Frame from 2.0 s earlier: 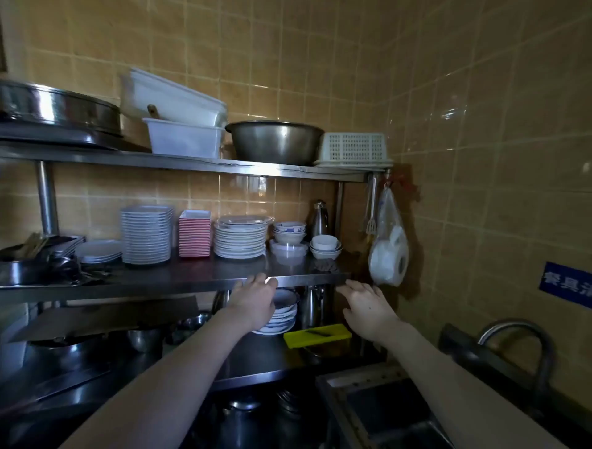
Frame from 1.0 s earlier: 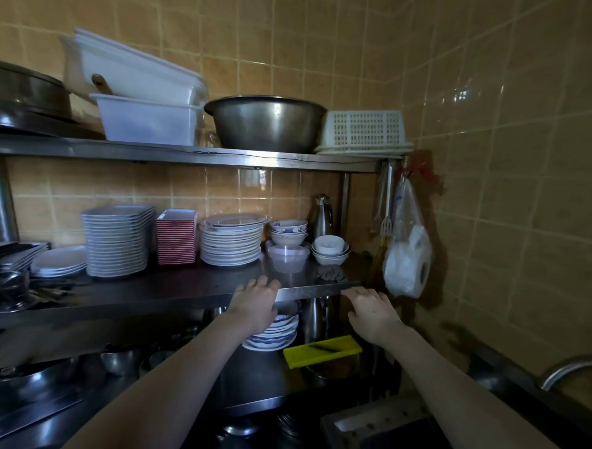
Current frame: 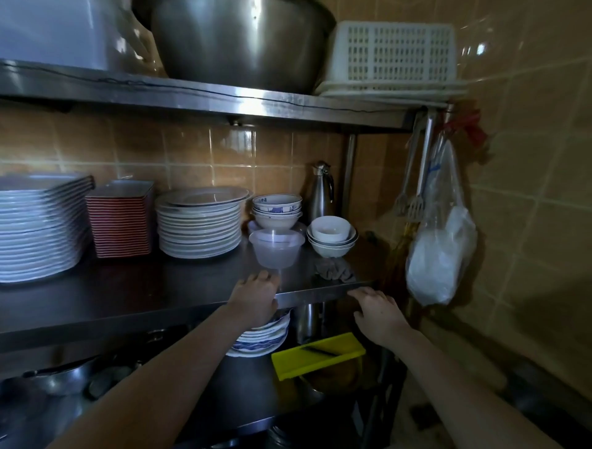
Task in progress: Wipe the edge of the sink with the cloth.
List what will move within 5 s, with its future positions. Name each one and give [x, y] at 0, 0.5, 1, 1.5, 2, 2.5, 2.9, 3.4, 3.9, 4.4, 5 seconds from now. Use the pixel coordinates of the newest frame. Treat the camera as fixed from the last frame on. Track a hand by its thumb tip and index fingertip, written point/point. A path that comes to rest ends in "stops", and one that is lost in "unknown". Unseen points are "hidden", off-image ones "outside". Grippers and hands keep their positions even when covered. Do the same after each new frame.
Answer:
dark grey cloth: [334, 269] [334, 269] [322, 269] [327, 274] [358, 296] [404, 364] [419, 426] outside outside outside outside
left hand: [273, 297]/[275, 282] [279, 269]/[283, 260] [282, 274]/[288, 264] [286, 274]/[291, 266] [308, 297]/[312, 288] [343, 349]/[347, 336] [349, 402]/[355, 389] outside/[333, 434] outside/[329, 443] outside outside
right hand: [357, 310]/[347, 288] [336, 273]/[329, 259] [318, 272]/[320, 256] [329, 278]/[325, 268] [365, 303]/[360, 290] [415, 375]/[405, 359] [421, 434]/[415, 413] outside outside outside outside

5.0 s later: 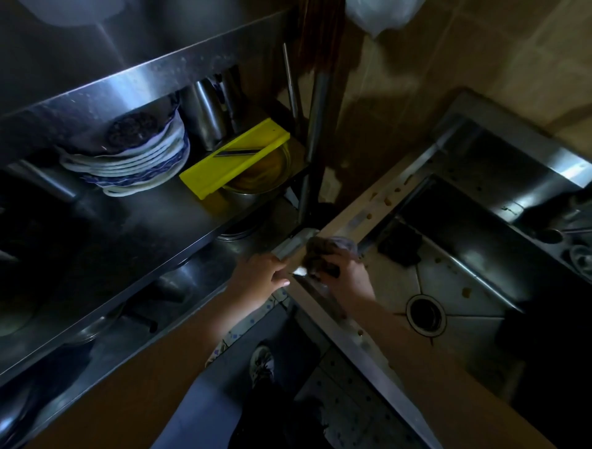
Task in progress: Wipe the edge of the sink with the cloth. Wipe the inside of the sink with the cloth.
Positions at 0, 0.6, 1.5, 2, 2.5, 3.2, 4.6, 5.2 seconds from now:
dark grey cloth: [324, 256] [355, 223] [382, 199] [385, 198] [412, 171] [424, 155] [495, 176] [456, 175]
left hand: [291, 277]/[288, 259] [298, 266]/[296, 242] [327, 226]/[330, 222] [351, 209]/[355, 200] [376, 188]/[376, 185] [402, 171]/[397, 174] [407, 182]/[410, 175] [407, 182]/[406, 175]
right hand: [318, 275]/[315, 260] [355, 230]/[354, 219] [383, 204]/[385, 195] [382, 206]/[378, 199] [412, 177]/[413, 169] [423, 165]/[429, 147] [474, 194]/[474, 178] [451, 188]/[448, 173]

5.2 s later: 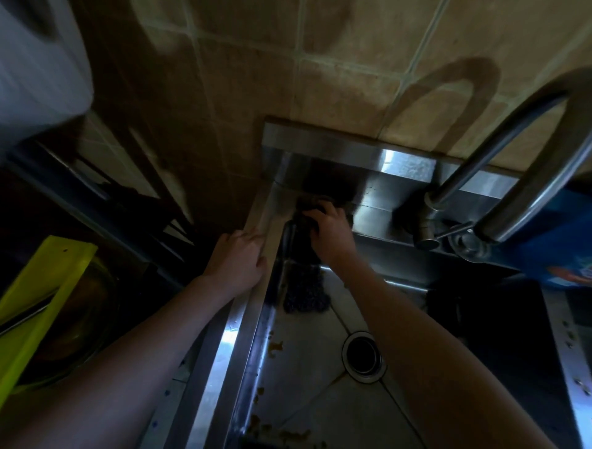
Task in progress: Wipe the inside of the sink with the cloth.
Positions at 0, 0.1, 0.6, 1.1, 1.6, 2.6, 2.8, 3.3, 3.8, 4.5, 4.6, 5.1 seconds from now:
dark grey cloth: [313, 212] [317, 211] [336, 204] [279, 213] [268, 227] [239, 319] [238, 312] [207, 422] outside outside outside outside
left hand: [263, 257]/[260, 243] [263, 257]/[261, 243] [252, 256]/[258, 241] [231, 275]/[234, 253] [219, 308]/[224, 295] [187, 410]/[196, 374] [165, 448]/[170, 401] outside outside outside outside outside
right hand: [316, 231]/[304, 213] [322, 228]/[314, 209] [327, 220]/[328, 201] [277, 233]/[274, 218] [271, 245]/[267, 235] [240, 347]/[230, 322] [237, 337]/[229, 311] outside/[193, 434] outside outside outside outside

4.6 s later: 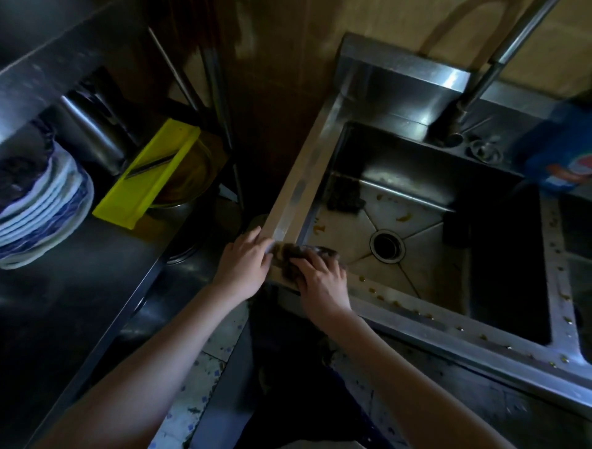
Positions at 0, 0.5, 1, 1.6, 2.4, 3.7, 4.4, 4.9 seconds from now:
dark grey cloth: [302, 259] [331, 271] [354, 277] [437, 312] [462, 320] [557, 357] [545, 356] [569, 357]
left hand: [269, 251]/[273, 237] [271, 258]/[277, 241] [295, 274]/[299, 251] [342, 288]/[340, 265] [383, 306]/[380, 279] [419, 315]/[412, 290] [486, 345]/[466, 308] [517, 340]/[486, 313]
right hand: [300, 281]/[293, 259] [333, 295]/[326, 273] [344, 299]/[339, 276] [432, 333]/[429, 311] [458, 341]/[452, 323] [546, 384]/[546, 365] [545, 389]/[535, 364] [581, 395]/[563, 372]

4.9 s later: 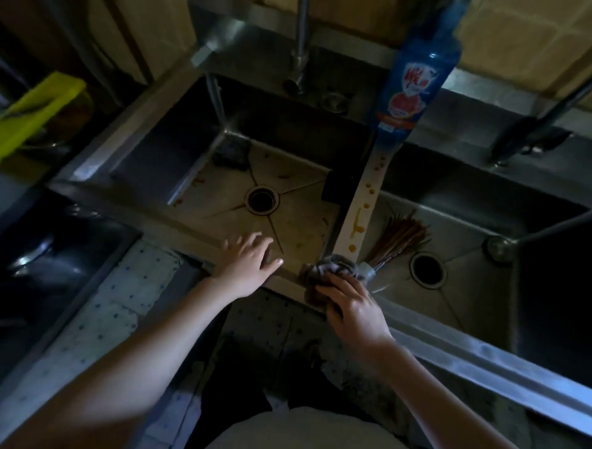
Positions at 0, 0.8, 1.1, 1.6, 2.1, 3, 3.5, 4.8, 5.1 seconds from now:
dark grey cloth: [329, 276] [332, 260] [339, 247] [362, 183] [359, 190] [368, 171] [362, 185] [326, 264] [310, 262]
left hand: [281, 257]/[272, 238] [297, 280]/[286, 254] [313, 275]/[299, 253] [315, 266]/[302, 263] [357, 254]/[330, 236] [347, 243]/[335, 236] [329, 249]/[314, 241] [239, 269]/[243, 249] [226, 263]/[231, 239]
right hand: [330, 309]/[321, 289] [341, 284]/[326, 273] [353, 267]/[338, 257] [376, 197]/[362, 185] [373, 204]/[357, 195] [384, 174]/[362, 170] [368, 200]/[355, 191] [321, 279]/[314, 263] [298, 275]/[298, 257]

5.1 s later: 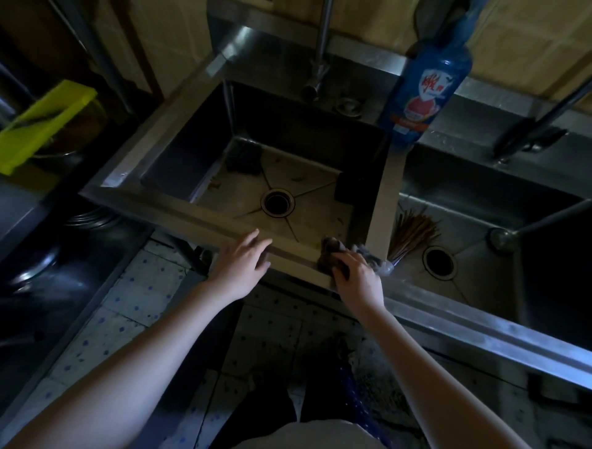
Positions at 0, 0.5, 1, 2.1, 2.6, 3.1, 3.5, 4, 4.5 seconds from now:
dark grey cloth: [347, 256] [328, 258] [330, 257] [237, 224] [192, 206] [173, 198] [176, 184] [175, 169] [200, 145]
left hand: [270, 261]/[270, 238] [251, 246]/[250, 230] [252, 237]/[251, 223] [191, 209]/[191, 196] [148, 190]/[157, 190] [142, 171]/[153, 154] [151, 153]/[159, 135] [161, 127]/[168, 109] [177, 114]/[184, 102]
right hand: [337, 269]/[334, 253] [330, 265]/[323, 260] [339, 271]/[330, 262] [244, 235]/[234, 226] [197, 216]/[191, 204] [180, 203]/[172, 193] [180, 180]/[179, 176] [175, 160]/[179, 152] [198, 136]/[205, 137]

